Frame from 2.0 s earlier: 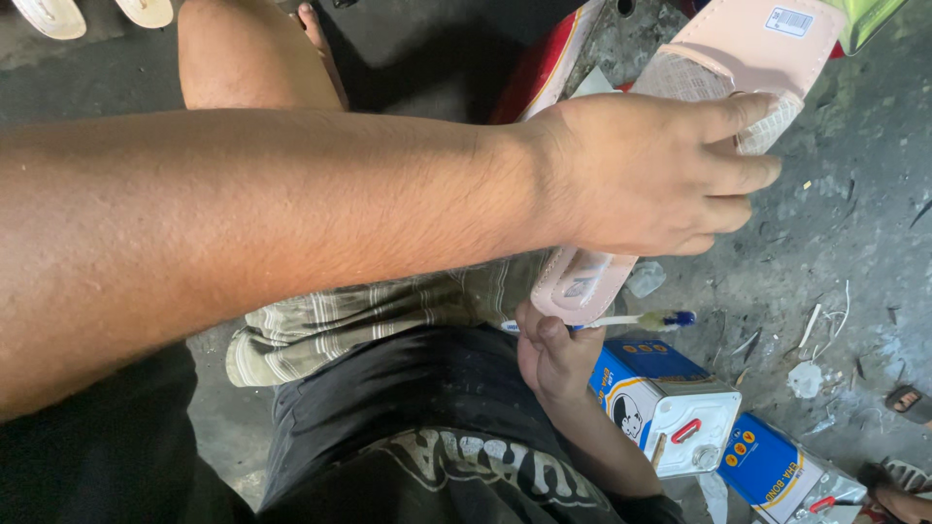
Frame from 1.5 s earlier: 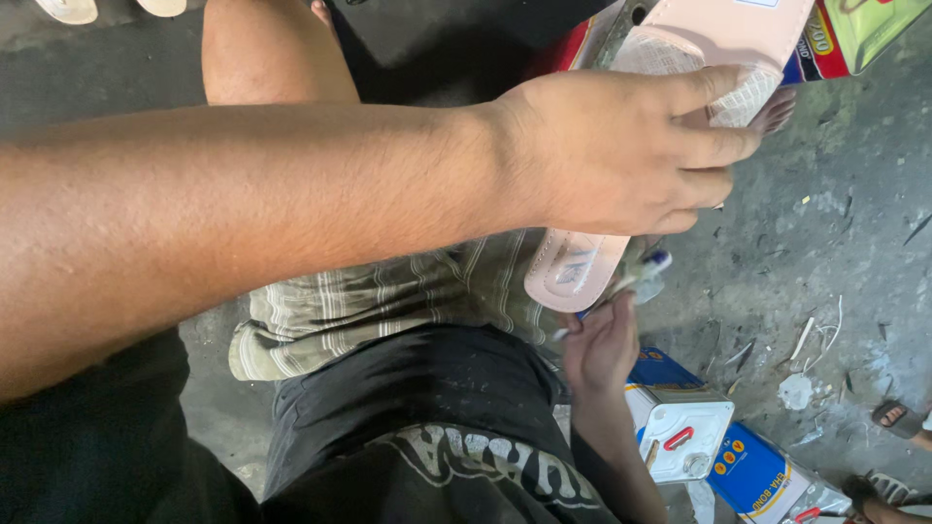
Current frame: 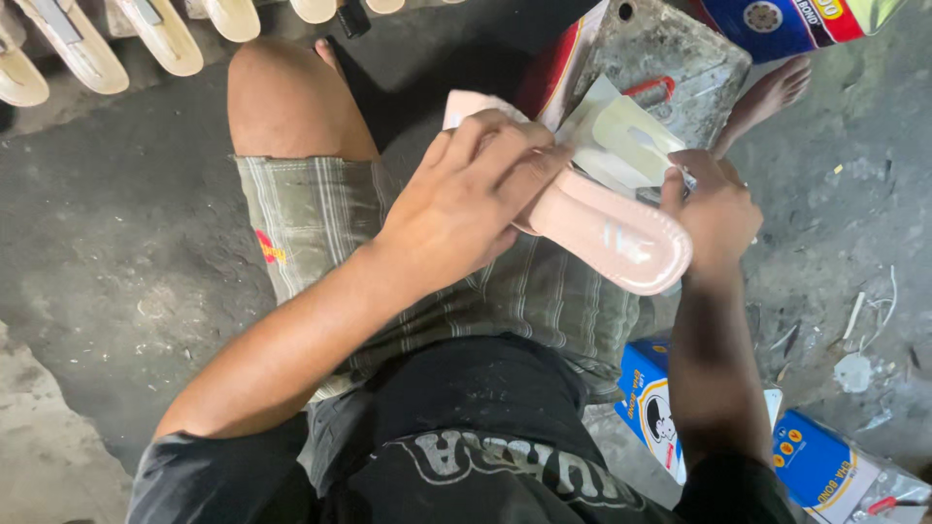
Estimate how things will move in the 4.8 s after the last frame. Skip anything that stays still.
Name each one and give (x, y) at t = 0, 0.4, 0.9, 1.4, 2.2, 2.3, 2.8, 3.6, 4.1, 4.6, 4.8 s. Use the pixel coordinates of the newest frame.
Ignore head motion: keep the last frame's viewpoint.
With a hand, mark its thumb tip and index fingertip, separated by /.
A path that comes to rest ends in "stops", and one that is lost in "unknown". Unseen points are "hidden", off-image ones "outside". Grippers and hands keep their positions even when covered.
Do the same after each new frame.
pink sandal with woven strap: (561, 196) (528, 131) (516, 242) (540, 263) (538, 229) (539, 234) (580, 269) (582, 310) (588, 321) (578, 323) (574, 315)
white and blue toothbrush: (679, 169) (660, 207) (654, 255) (587, 298) (580, 328) (581, 329) (636, 293) (633, 300) (645, 289) (629, 314) (629, 328)
left hand: (522, 223)/(566, 143) (517, 176)/(547, 151) (524, 251)/(513, 203) (535, 271)/(517, 274) (530, 240)/(541, 217) (533, 245)/(543, 217) (559, 334)/(581, 243) (562, 400)/(581, 247) (564, 408)/(589, 254) (558, 389)/(579, 237) (547, 370)/(569, 238)
right hand: (668, 174)/(673, 159) (659, 210)/(662, 195) (652, 265)/(656, 248) (573, 301)/(579, 287) (563, 334)/(575, 323) (565, 335)/(577, 324) (622, 299)/(637, 288) (621, 298)/(637, 288) (641, 292)/(657, 283) (623, 310)/(638, 302) (635, 324)/(645, 315)

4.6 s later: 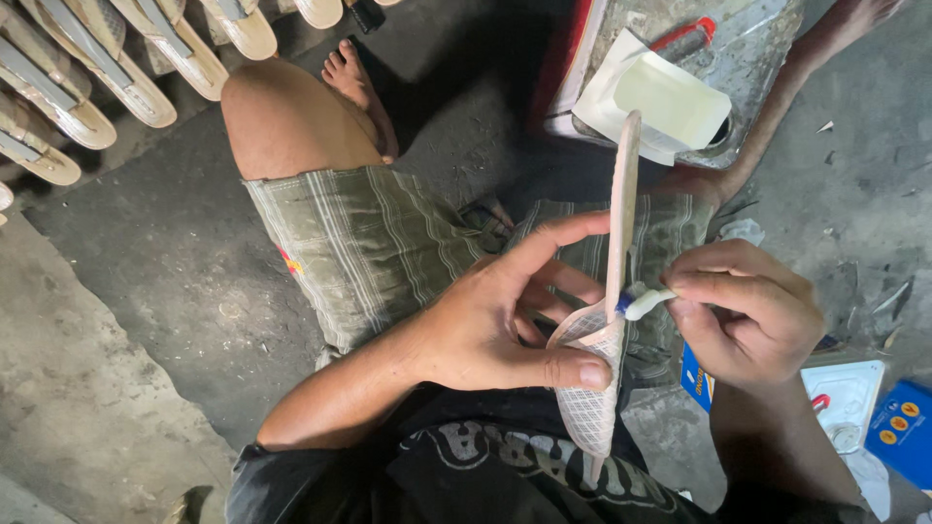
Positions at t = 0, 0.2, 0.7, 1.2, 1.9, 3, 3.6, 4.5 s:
pink sandal with woven strap: (609, 306) (609, 298) (547, 246) (583, 222) (607, 257) (553, 217) (576, 211) (603, 237)
white and blue toothbrush: (679, 291) (681, 306) (734, 133) (679, 256) (672, 258) (737, 132) (648, 283) (655, 295)
left hand: (593, 376)/(601, 217) (583, 359)/(595, 220) (517, 223)/(539, 237) (554, 270)/(564, 247) (578, 320)/(592, 296) (519, 244)/(543, 223) (549, 266)/(568, 233) (573, 299)/(596, 262)
right hand: (673, 287)/(685, 276) (688, 301)/(695, 289) (705, 123)/(703, 114) (677, 260)/(677, 239) (667, 264)/(675, 249) (715, 128)/(714, 120) (642, 286)/(643, 265) (650, 289)/(654, 276)

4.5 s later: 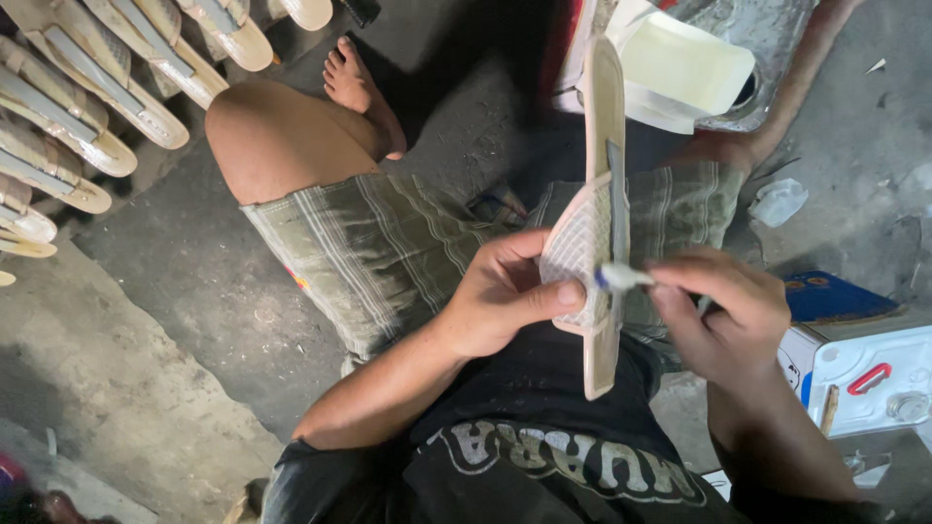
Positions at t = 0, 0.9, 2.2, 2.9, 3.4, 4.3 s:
pink sandal with woven strap: (600, 226) (623, 217) outside outside stops
pink sandal with woven strap: hidden hidden outside outside outside (535, 244)
white and blue toothbrush: (663, 282) (776, 156) (752, 220) (740, 221) (692, 221) (703, 141)
left hand: (570, 295)/(595, 252) (614, 309)/(604, 257) outside outside outside (477, 181)/(506, 139)
right hand: (657, 276)/(661, 262) (738, 232)/(714, 171) (736, 210)/(722, 220) (723, 215)/(714, 225) (659, 225)/(658, 222) (689, 153)/(717, 129)

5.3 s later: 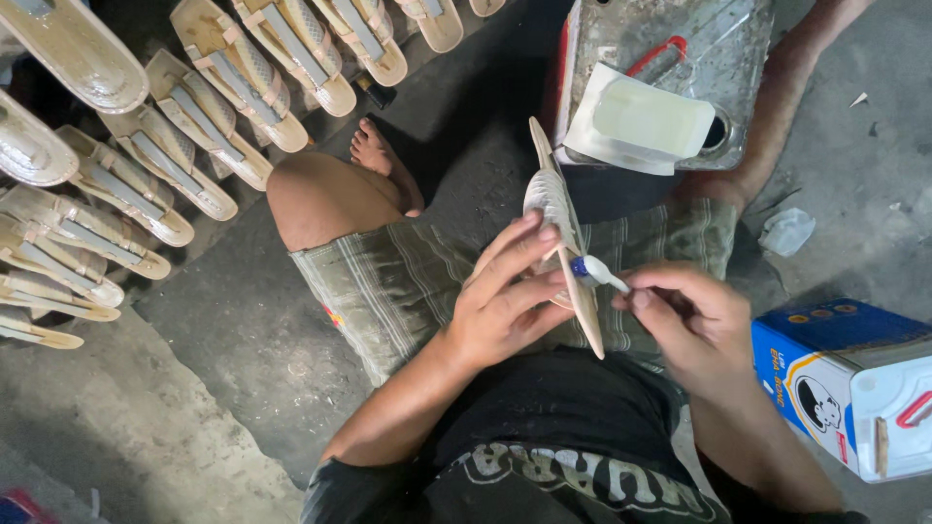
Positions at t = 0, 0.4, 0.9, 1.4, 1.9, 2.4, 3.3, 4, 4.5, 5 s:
pink sandal with woven strap: (564, 237) (562, 242) (572, 252) (584, 284) (574, 291) (577, 339) (568, 358) (587, 335) (589, 352) (593, 352)
white and blue toothbrush: (632, 291) (639, 276) (633, 291) (645, 291) (649, 313) (661, 305) (723, 139) (652, 285) (661, 290) (664, 277)
left hand: (583, 306)/(557, 274) (585, 315)/(568, 284) (588, 323)/(563, 290) (594, 350)/(567, 280) (594, 364)/(559, 258) (585, 390)/(586, 258) (540, 357)/(554, 269) (578, 349)/(559, 236) (584, 372)/(577, 257) (587, 379)/(582, 260)
right hand: (641, 293)/(633, 277) (642, 278)/(642, 266) (632, 291)/(631, 278) (640, 296)/(647, 286) (643, 315)/(650, 302) (658, 298)/(664, 288) (695, 128)/(696, 122) (647, 287)/(647, 269) (657, 288)/(658, 273) (656, 278)/(661, 265)

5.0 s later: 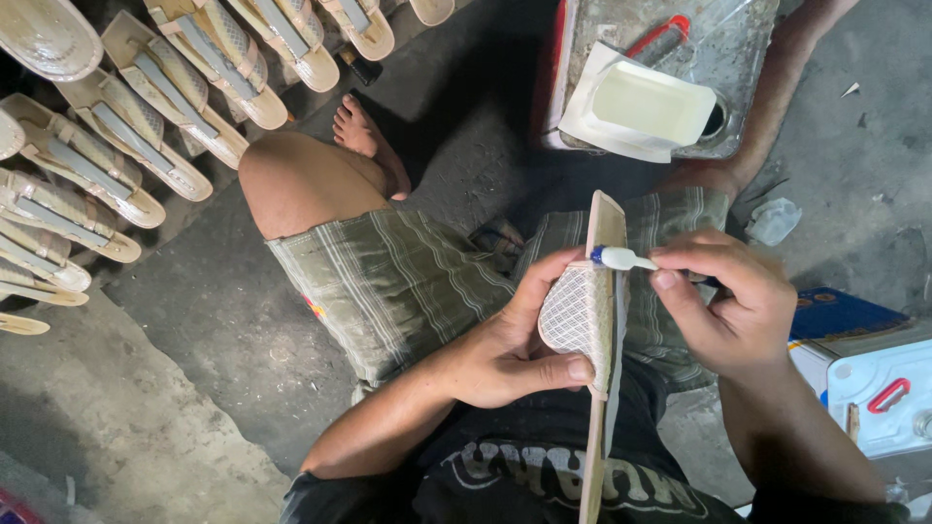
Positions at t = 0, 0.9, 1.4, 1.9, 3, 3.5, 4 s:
pink sandal with woven strap: (597, 346) (588, 347) (548, 287) (588, 313) (565, 281) (553, 260) (579, 219)
white and blue toothbrush: (667, 268) (676, 184) (725, 149) (650, 265) (666, 319) (664, 335) (754, 360)
left hand: (585, 372)/(583, 249) (564, 340)/(562, 233) (528, 262)/(503, 188) (576, 306)/(544, 198) (562, 295)/(512, 192) (548, 266)/(485, 170) (558, 250)/(501, 155)
right hand: (658, 268)/(664, 255) (676, 191)/(678, 174) (727, 154)/(731, 142) (641, 273)/(641, 257) (663, 316)/(666, 301) (660, 336)/(667, 318) (653, 312)/(692, 302)

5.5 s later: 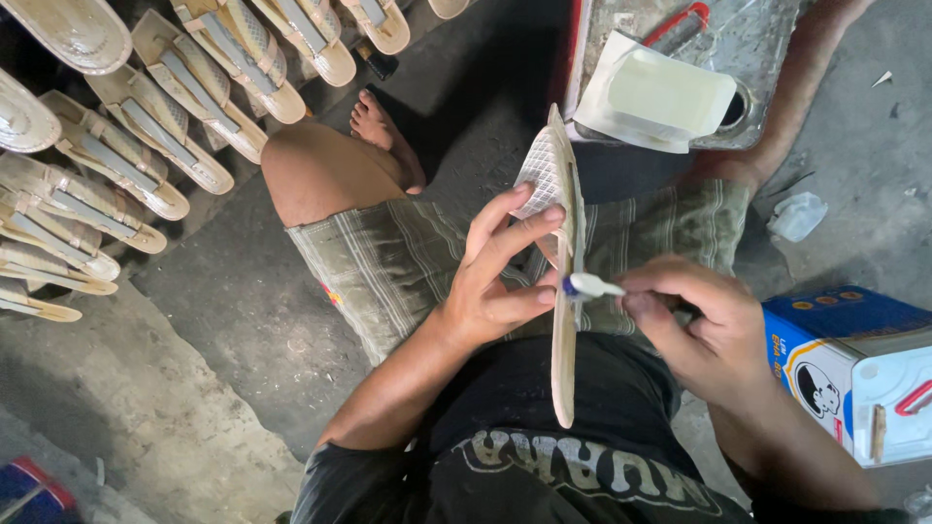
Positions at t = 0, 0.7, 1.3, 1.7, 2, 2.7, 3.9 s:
pink sandal with woven strap: (561, 262) (558, 250) (606, 278) (605, 298) (598, 307) (593, 330) (575, 247)
white and blue toothbrush: (633, 294) (633, 327) (665, 252) (667, 261) (667, 272) (677, 297) (659, 272)
left hand: (569, 277)/(550, 290) (567, 266)/(551, 246) (608, 358)/(598, 250) (608, 384)/(601, 240) (600, 389)/(586, 234) (580, 362)/(585, 236) (561, 303)/(573, 283)
right hand: (634, 300)/(626, 287) (626, 334)/(628, 318) (658, 264)/(667, 250) (656, 266)/(668, 252) (658, 275)/(666, 262) (692, 295)/(688, 286) (661, 274)/(656, 257)

